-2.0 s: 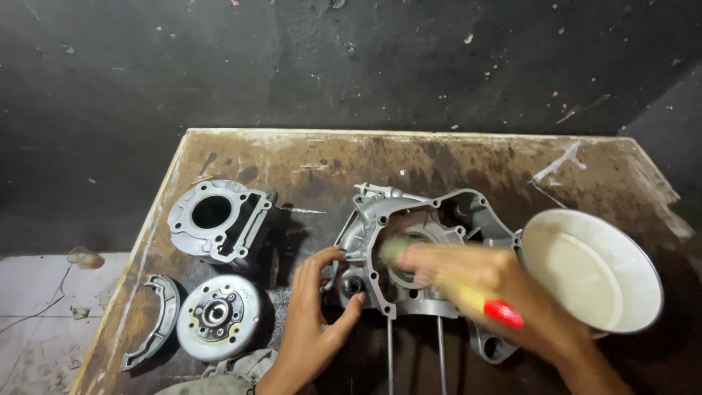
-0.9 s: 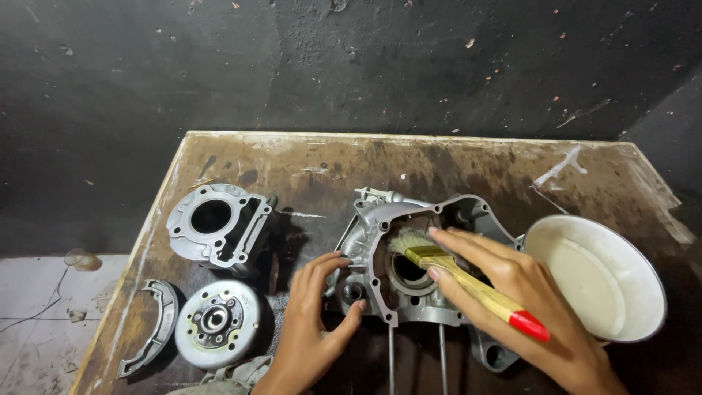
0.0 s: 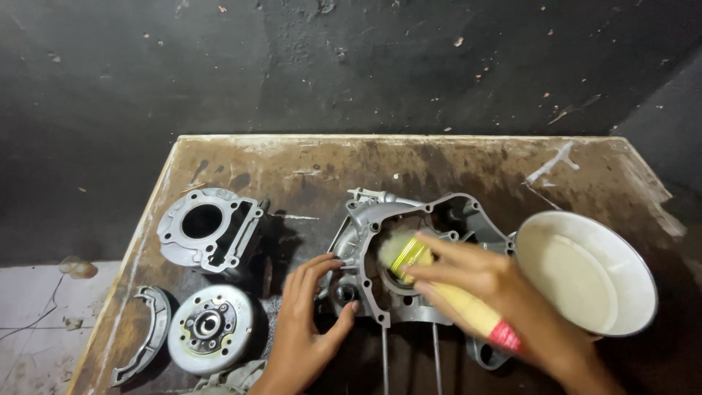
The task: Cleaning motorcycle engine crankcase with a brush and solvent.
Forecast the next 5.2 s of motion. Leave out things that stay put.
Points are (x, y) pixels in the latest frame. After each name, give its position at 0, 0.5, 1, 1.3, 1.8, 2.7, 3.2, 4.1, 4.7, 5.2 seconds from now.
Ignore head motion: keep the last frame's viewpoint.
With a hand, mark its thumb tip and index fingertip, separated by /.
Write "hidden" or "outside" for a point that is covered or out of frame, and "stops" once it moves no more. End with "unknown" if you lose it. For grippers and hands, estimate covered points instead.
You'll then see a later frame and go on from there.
yellow paintbrush with red-tipped handle: (448, 292) (453, 290) (473, 323) (479, 305) (493, 315) (463, 285) (462, 299) (461, 269) (467, 260) (459, 281)
right hand: (424, 296)/(410, 279) (428, 308)/(411, 294) (448, 334)/(434, 319) (458, 330)/(450, 301) (495, 323)/(480, 301) (437, 307)/(419, 289) (430, 305)/(413, 285) (431, 276)/(423, 251) (426, 276)/(417, 251) (430, 292)/(419, 273)

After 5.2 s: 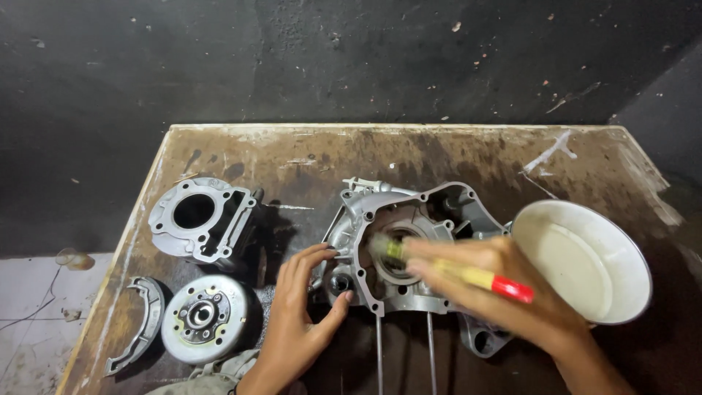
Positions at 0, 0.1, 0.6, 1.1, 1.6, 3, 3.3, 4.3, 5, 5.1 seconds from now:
yellow paintbrush with red-tipped handle: (452, 269) (448, 266) (459, 288) (456, 277) (451, 269) (460, 305) (464, 299) (507, 287) (458, 279) (440, 307)
right hand: (423, 281)/(412, 262) (423, 280)/(410, 265) (423, 297)/(409, 272) (418, 277)/(411, 246) (412, 277)/(403, 249) (433, 280)/(419, 265) (424, 260)/(413, 247) (435, 281)/(419, 261) (422, 298)/(412, 276) (411, 312)/(400, 292)

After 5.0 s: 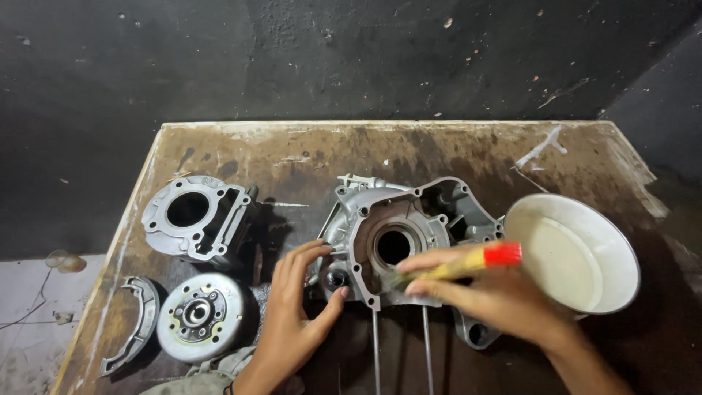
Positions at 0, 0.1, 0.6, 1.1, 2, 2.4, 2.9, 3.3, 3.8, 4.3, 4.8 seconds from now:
yellow paintbrush with red-tipped handle: (452, 269) (435, 296) (447, 273) (429, 292) (442, 287) (429, 304) (438, 278) (526, 216) (466, 261) (413, 280) (450, 258)
right hand: (417, 288)/(407, 268) (407, 301)/(396, 283) (416, 298)/(411, 281) (405, 297)/(396, 281) (402, 293)/(393, 278) (398, 306)/(386, 289) (413, 307)/(404, 291) (460, 239)/(450, 207) (421, 264)/(434, 228) (389, 259)/(394, 232) (403, 249)/(402, 223)

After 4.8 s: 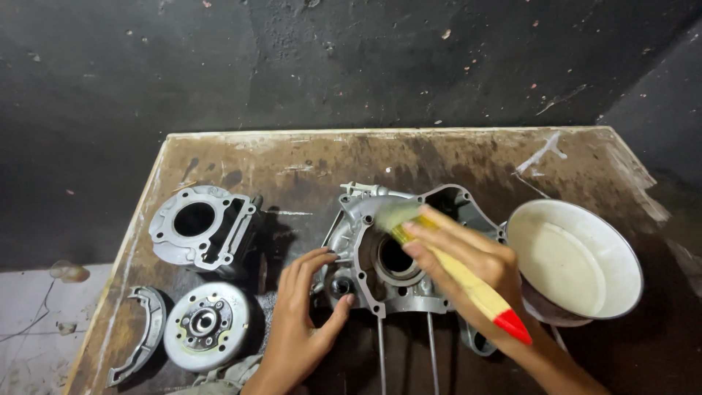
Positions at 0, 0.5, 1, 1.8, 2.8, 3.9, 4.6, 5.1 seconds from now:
yellow paintbrush with red-tipped handle: (452, 267) (436, 283) (431, 284) (437, 292) (452, 255) (448, 266) (430, 296) (430, 280)
right hand: (405, 258)/(405, 232) (400, 264)/(401, 239) (401, 267)/(399, 247) (402, 269)/(395, 253) (409, 277)/(404, 258) (413, 280)/(406, 271) (406, 275)/(400, 256) (397, 269)/(400, 248)

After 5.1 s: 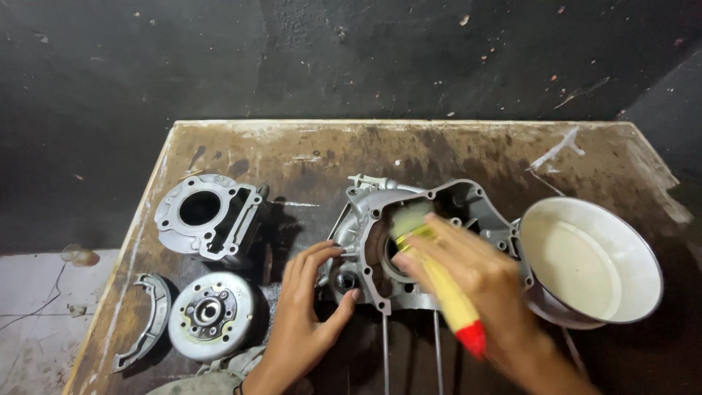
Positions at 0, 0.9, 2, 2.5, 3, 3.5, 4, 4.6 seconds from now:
yellow paintbrush with red-tipped handle: (438, 276) (429, 293) (458, 272) (462, 292) (466, 278) (454, 282) (475, 277) (489, 260)
right hand: (402, 265)/(406, 243) (404, 270)/(405, 252) (414, 273)/(396, 244) (412, 301)/(400, 276) (421, 298)/(417, 278) (409, 297)/(401, 284) (416, 291)/(414, 275) (434, 281)/(429, 268)

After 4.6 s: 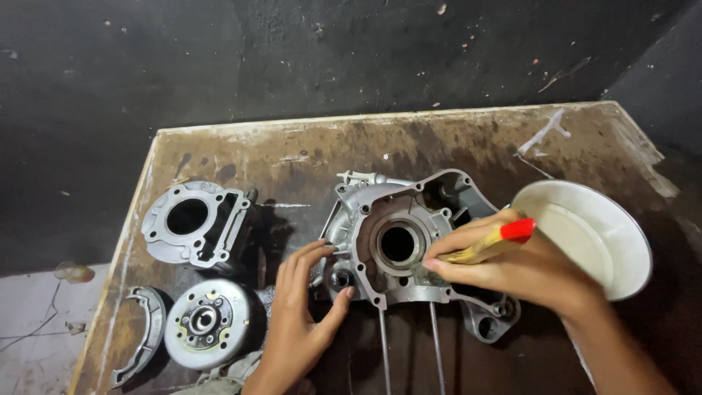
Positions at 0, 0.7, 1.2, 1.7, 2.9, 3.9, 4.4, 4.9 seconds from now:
yellow paintbrush with red-tipped handle: (478, 250) (440, 275) (469, 246) (434, 305) (432, 297) (477, 276) (505, 245) (556, 304)
right hand: (425, 273)/(420, 261) (393, 286)/(388, 272) (399, 261)/(398, 249) (396, 286)/(399, 269) (398, 283)/(402, 275) (433, 272)/(431, 268) (434, 252)/(440, 252) (492, 304)/(484, 290)

